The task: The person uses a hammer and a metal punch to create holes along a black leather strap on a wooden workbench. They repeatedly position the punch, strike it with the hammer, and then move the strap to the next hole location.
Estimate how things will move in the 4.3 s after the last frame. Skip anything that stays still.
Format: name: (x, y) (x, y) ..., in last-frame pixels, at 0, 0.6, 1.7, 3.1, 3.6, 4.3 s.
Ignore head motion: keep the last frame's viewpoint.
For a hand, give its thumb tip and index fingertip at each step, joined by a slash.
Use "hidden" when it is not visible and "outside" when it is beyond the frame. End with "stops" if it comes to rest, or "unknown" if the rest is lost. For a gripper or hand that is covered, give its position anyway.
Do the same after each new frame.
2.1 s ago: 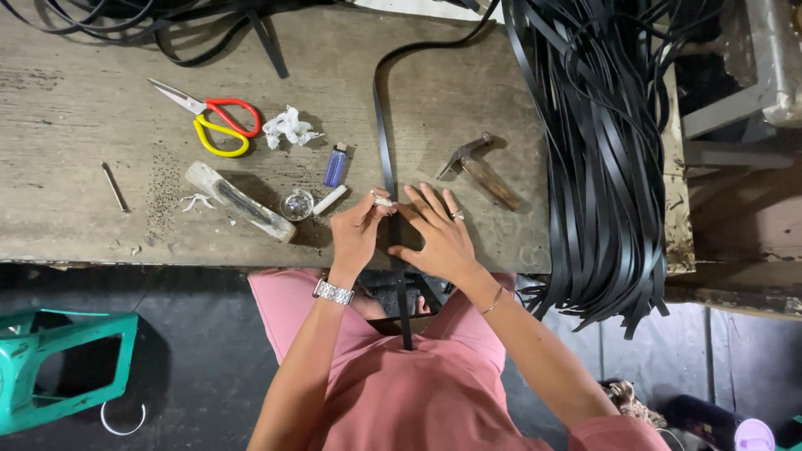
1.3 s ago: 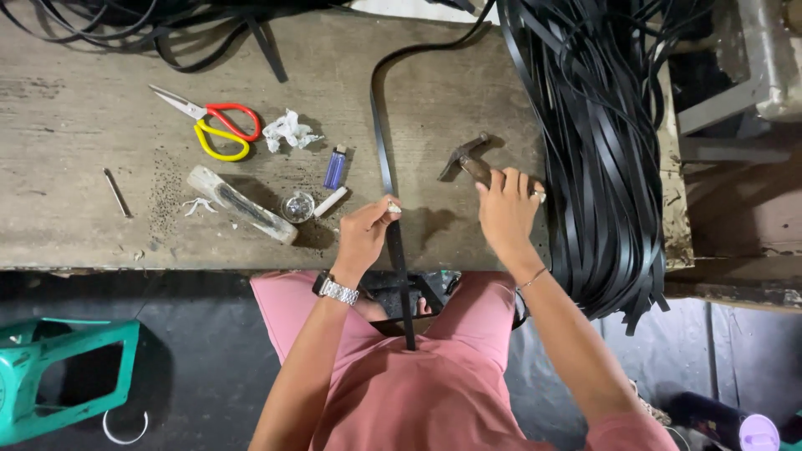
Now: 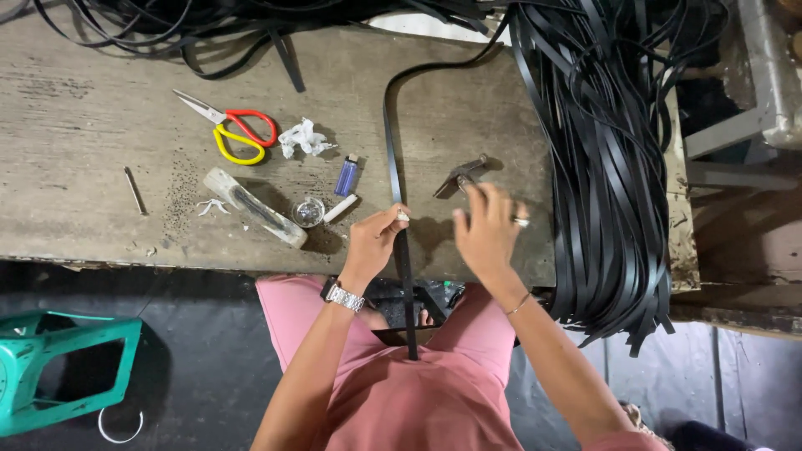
metal punch wrapped in white cloth: (402, 217) (384, 208) (397, 218) (399, 217) (377, 207) (392, 213)
left hand: (403, 221)/(403, 200) (383, 206)/(384, 194) (397, 223)/(401, 202) (399, 221)/(404, 204) (374, 205)/(379, 196) (392, 216)/(392, 196)
right hand: (459, 210)/(468, 189) (391, 254)/(402, 218) (471, 206)/(490, 187) (426, 222)/(429, 195) (393, 251)/(399, 215) (404, 244)/(413, 221)

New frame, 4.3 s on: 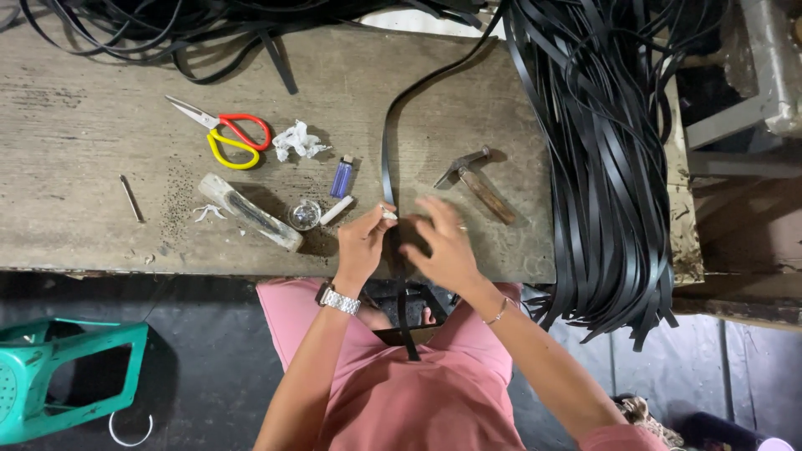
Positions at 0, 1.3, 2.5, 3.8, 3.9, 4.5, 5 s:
wooden-handled hammer: (480, 187) (455, 194) (479, 185) (424, 209) (427, 205) (469, 189) (473, 195)
metal punch wrapped in white cloth: (388, 215) (395, 218) (378, 207) (392, 212) (393, 212) (390, 212) (359, 225)
left hand: (389, 218)/(388, 199) (392, 227)/(395, 205) (378, 209)/(378, 193) (389, 218)/(389, 199) (391, 218)/(392, 200) (392, 217)/(390, 194) (354, 222)/(365, 226)
right hand: (402, 246)/(410, 223) (456, 211)/(471, 201) (395, 247)/(396, 218) (427, 234)/(442, 223) (430, 233)/(447, 228) (465, 204)/(473, 186) (392, 245)/(399, 217)

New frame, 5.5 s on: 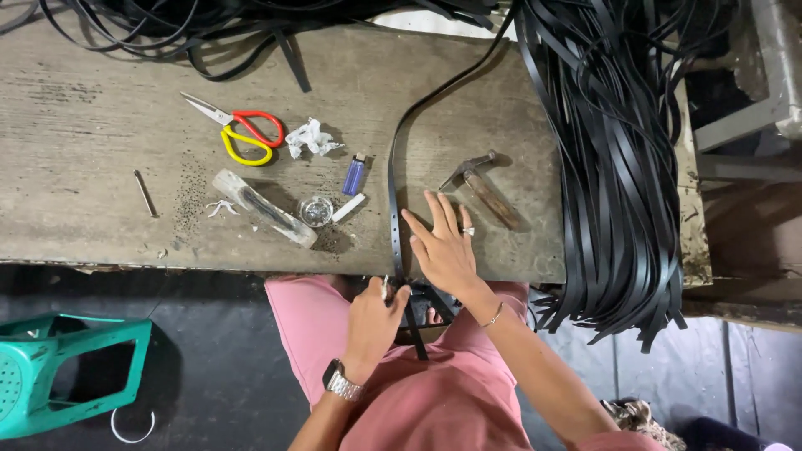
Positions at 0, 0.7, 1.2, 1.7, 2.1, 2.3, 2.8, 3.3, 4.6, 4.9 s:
metal punch wrapped in white cloth: (385, 289) (349, 266) (397, 264) (380, 250) (352, 268) (339, 269) (328, 267) (331, 267) (352, 249) (353, 248)
black leather strap: (392, 185) (361, 191) (393, 187) (397, 194) stops
left hand: (406, 290)/(387, 304) (376, 260)/(359, 274) (415, 271)/(401, 273) (376, 240)/(382, 240) (345, 261)/(353, 255) (329, 264)/(337, 256) (322, 261)/(331, 255) (321, 263)/(329, 254) (338, 245)/(344, 239) (338, 244)/(345, 238)
right hand: (415, 236)/(403, 213) (394, 256)/(393, 243) (423, 249)/(418, 246) (443, 249)/(442, 241) (375, 228)/(377, 225) (342, 205)/(347, 205) (340, 203)/(346, 209) (342, 205)/(347, 205) (396, 266)/(394, 258) (395, 263)/(390, 260)

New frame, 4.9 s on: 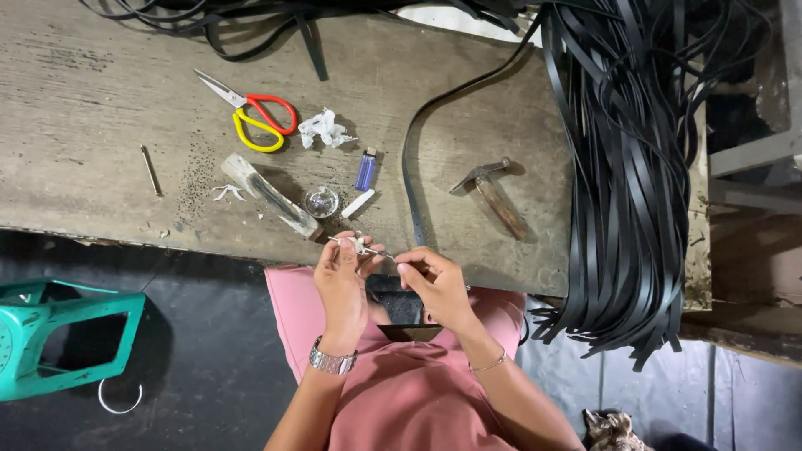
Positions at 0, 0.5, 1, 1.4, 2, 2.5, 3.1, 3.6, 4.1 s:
metal punch wrapped in white cloth: (358, 246) (358, 246) (359, 246) (360, 248) (359, 258) (360, 262) (321, 255) (324, 259) (364, 251)
thin metal needle: (391, 257) (391, 258) (392, 261) (391, 267) (391, 277) (393, 278) (380, 251) (371, 231) (371, 231)
left hand: (344, 240)/(351, 234) (344, 240)/(351, 235) (348, 240)/(354, 234) (356, 245)/(360, 236) (348, 255)/(358, 244) (355, 260)/(358, 250) (307, 251)/(312, 245) (313, 252)/(314, 246) (359, 245)/(360, 238)
right hand: (400, 264)/(395, 261) (403, 264)/(397, 259) (403, 267)/(398, 262) (403, 269)/(405, 252) (401, 282)/(405, 264) (402, 281)/(406, 268) (409, 250)/(405, 244) (412, 236)/(415, 226) (429, 256)/(435, 237)

